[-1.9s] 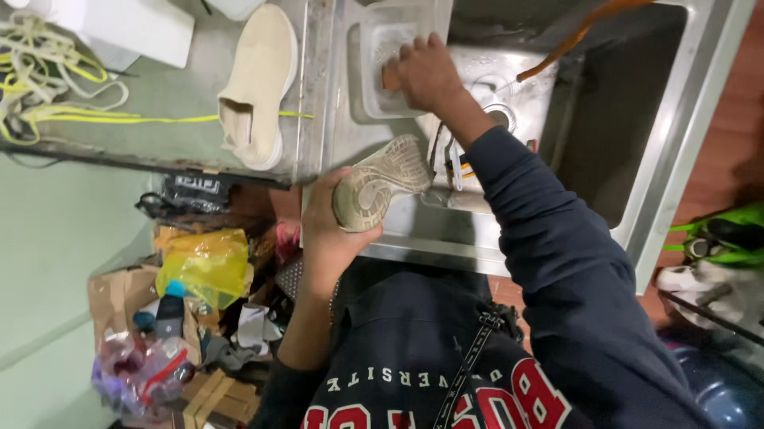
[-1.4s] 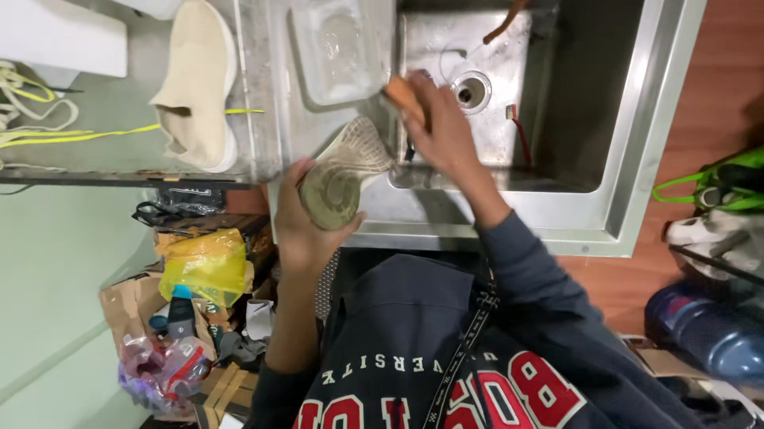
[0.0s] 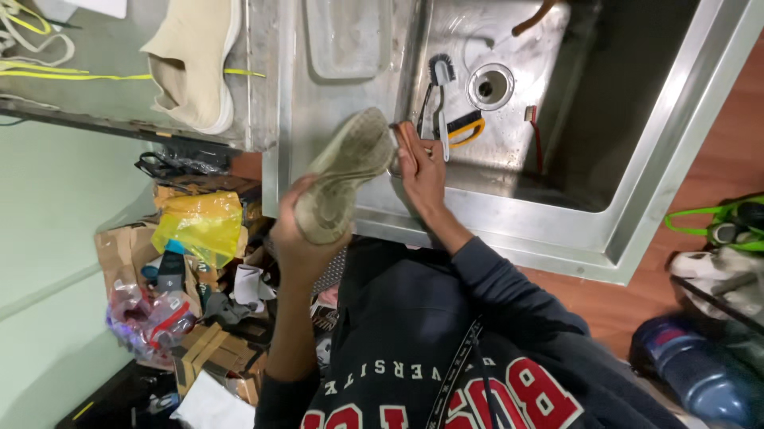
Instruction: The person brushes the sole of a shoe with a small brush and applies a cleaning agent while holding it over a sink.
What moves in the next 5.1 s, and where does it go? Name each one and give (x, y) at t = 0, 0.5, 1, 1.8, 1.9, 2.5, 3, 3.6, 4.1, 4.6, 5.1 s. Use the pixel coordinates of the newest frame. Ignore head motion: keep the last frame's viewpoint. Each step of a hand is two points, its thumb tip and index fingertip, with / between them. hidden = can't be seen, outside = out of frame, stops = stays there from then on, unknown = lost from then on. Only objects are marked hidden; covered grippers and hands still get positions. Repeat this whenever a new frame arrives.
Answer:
beige sneaker with dirty sole: (345, 173) (333, 174) (332, 175) (320, 164) (318, 179) (322, 181) (320, 177) (317, 179) (316, 174) (315, 175) (311, 180)
wooden scrub brush: (408, 142) (385, 139) (372, 133) (375, 109) (351, 156) (373, 136) (371, 160) (369, 168) (378, 167) (380, 152) (369, 152)
left hand: (355, 222)/(310, 185) (344, 216)/(303, 173) (342, 216)/(304, 169) (332, 209)/(296, 165) (330, 199)/(291, 159) (332, 216)/(296, 178) (328, 209)/(287, 170) (323, 221)/(278, 179) (319, 222)/(273, 182) stops
right hand: (404, 152)/(411, 126) (381, 152)/(379, 130) (386, 133)/(388, 123) (369, 114)/(369, 83) (364, 107)/(374, 81) (367, 140)/(379, 120) (366, 173)/(378, 162) (366, 183)/(365, 153) (382, 174)/(401, 180) (382, 145)/(398, 171) (371, 163)/(384, 168)

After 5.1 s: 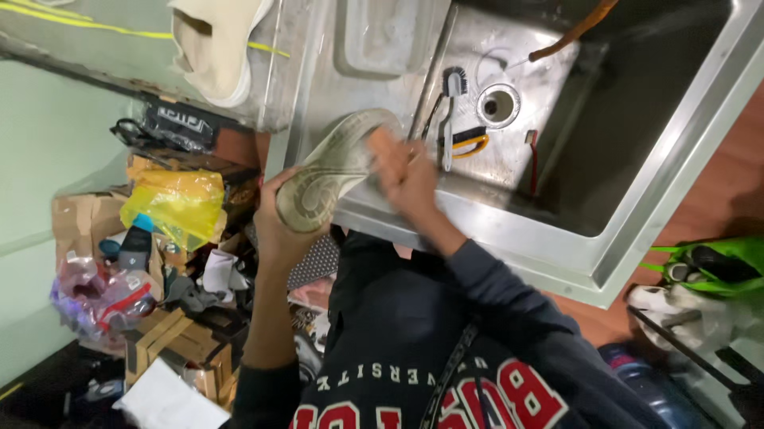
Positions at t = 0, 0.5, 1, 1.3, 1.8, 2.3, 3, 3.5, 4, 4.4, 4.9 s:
beige sneaker with dirty sole: (331, 168) (326, 177) (322, 177) (342, 158) (344, 165) (345, 162) (340, 164) (355, 160) (357, 164) (347, 166) (341, 178)
wooden scrub brush: (386, 150) (360, 153) (352, 142) (385, 111) (394, 124) (386, 146) (380, 160) (417, 148) (386, 162) (364, 157) (366, 156)
left hand: (329, 212)/(288, 168) (330, 214)/(297, 170) (328, 199)/(297, 157) (338, 205)/(306, 158) (335, 178)/(311, 142) (339, 199)/(314, 152) (343, 201)/(317, 143) (345, 210)/(328, 147) (351, 206)/(334, 143) (349, 207)/(335, 142) (341, 208)/(330, 143)
right hand: (386, 162)/(398, 169) (349, 164)/(345, 131) (365, 120)/(370, 120) (379, 122)/(383, 105) (399, 143)/(410, 140) (387, 148)/(389, 150) (368, 171)/(378, 138) (414, 162)/(420, 134) (380, 174)/(386, 151) (362, 173)/(367, 150) (365, 172)/(373, 143)

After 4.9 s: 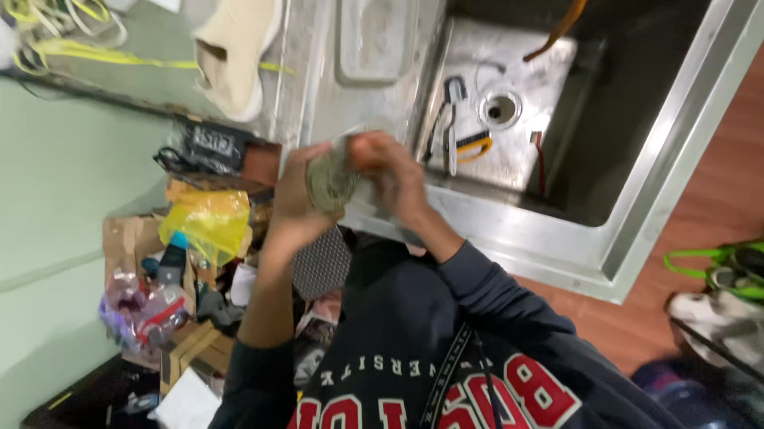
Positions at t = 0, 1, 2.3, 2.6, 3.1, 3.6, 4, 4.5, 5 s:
beige sneaker with dirty sole: (338, 173) (325, 169) (322, 162) (322, 160) (328, 156) (320, 172) (315, 174) stops
wooden scrub brush: (362, 153) (352, 159) (351, 156) (344, 172) (319, 170) (360, 122) (343, 134) (355, 169) (352, 153)
left hand: (340, 201)/(327, 141) (327, 203)/(312, 144) (324, 202)/(291, 150) (321, 205)/(287, 150) (323, 210)/(287, 160) (316, 217)/(287, 167) (317, 210)/(293, 171) (314, 205)/(287, 166) (307, 207)/(277, 167)
right hand: (362, 168)/(367, 140) (351, 173)/(348, 154) (349, 174)/(343, 154) (344, 185)/(328, 171) (315, 193)/(316, 169) (353, 139)/(349, 137) (352, 178)/(350, 134) (354, 189)/(353, 173) (354, 172)/(367, 145)

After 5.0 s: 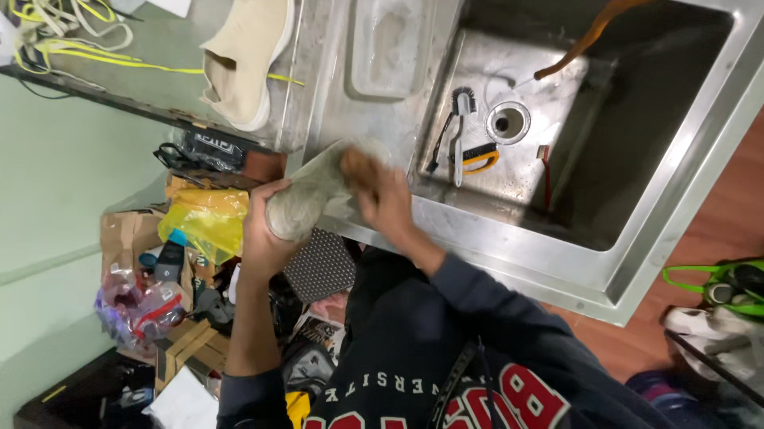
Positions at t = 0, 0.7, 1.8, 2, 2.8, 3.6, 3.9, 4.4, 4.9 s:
beige sneaker with dirty sole: (319, 188) (318, 180) (303, 181) (303, 182) (305, 181) (346, 143) (326, 165) stops
wooden scrub brush: (358, 168) (395, 142) (327, 176) (353, 135) (312, 154) (323, 183) (335, 131) (346, 136) (359, 153)
left hand: (311, 225)/(283, 184) (307, 220)/(276, 181) (305, 214)/(269, 174) (312, 212)/(275, 171) (329, 190)/(247, 149) (336, 184)/(264, 119) (331, 192)/(271, 125) (329, 195)/(265, 132) (321, 200)/(256, 142)
right hand: (360, 188)/(374, 161) (384, 151)/(391, 136) (319, 199)/(325, 191) (353, 160)/(363, 137) (312, 173)/(309, 157) (316, 203)/(314, 180) (348, 169)/(342, 156) (348, 164)/(340, 155) (345, 172)/(350, 152)

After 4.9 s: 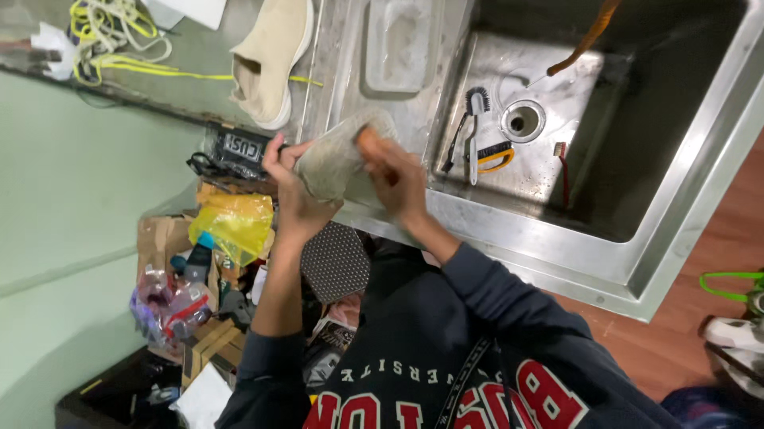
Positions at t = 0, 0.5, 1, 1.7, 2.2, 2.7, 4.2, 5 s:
beige sneaker with dirty sole: (338, 155) (333, 156) (344, 153) (335, 170) (331, 175) (328, 168) (315, 172) (457, 179)
wooden scrub brush: (372, 147) (360, 161) (357, 196) (350, 135) (338, 138) (346, 132) (336, 165) (602, 173)
left hand: (337, 192)/(277, 137) (329, 200)/(259, 146) (346, 182)/(306, 149) (350, 186)/(321, 155) (338, 196)/(308, 156) (334, 192)/(303, 152) (312, 208)/(276, 176) (431, 225)/(415, 182)
right hand: (359, 165)/(363, 146) (355, 182)/(359, 159) (351, 217)/(347, 201) (350, 148)/(360, 140) (346, 229)/(322, 210) (343, 156)/(341, 136) (326, 186)/(326, 191) (609, 176)/(610, 167)

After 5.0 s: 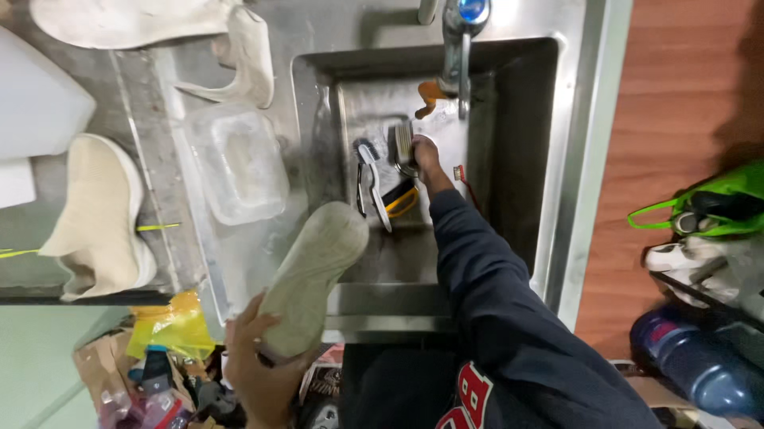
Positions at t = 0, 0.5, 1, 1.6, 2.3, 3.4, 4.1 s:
beige sneaker with dirty sole: (310, 279) (311, 181) (306, 187) (301, 195) (297, 191) (297, 179) (302, 181)
wooden scrub brush: (406, 147) (295, 130) stops
orange faucet hose: (430, 94) (322, 91) (321, 102) (313, 124) (318, 108) (323, 116) (336, 104)
left hand: (324, 335)/(277, 319) (331, 208)/(298, 195) (320, 213)/(294, 202) (319, 216)/(295, 206) (313, 199)/(286, 204) (304, 188)/(278, 190) (314, 206)/(266, 193)
right hand: (411, 146)/(407, 140) (323, 113)/(321, 108) (316, 138)/(311, 141) (302, 165)/(302, 167) (309, 151)/(309, 155) (310, 137)/(308, 141) (333, 131)/(330, 129)

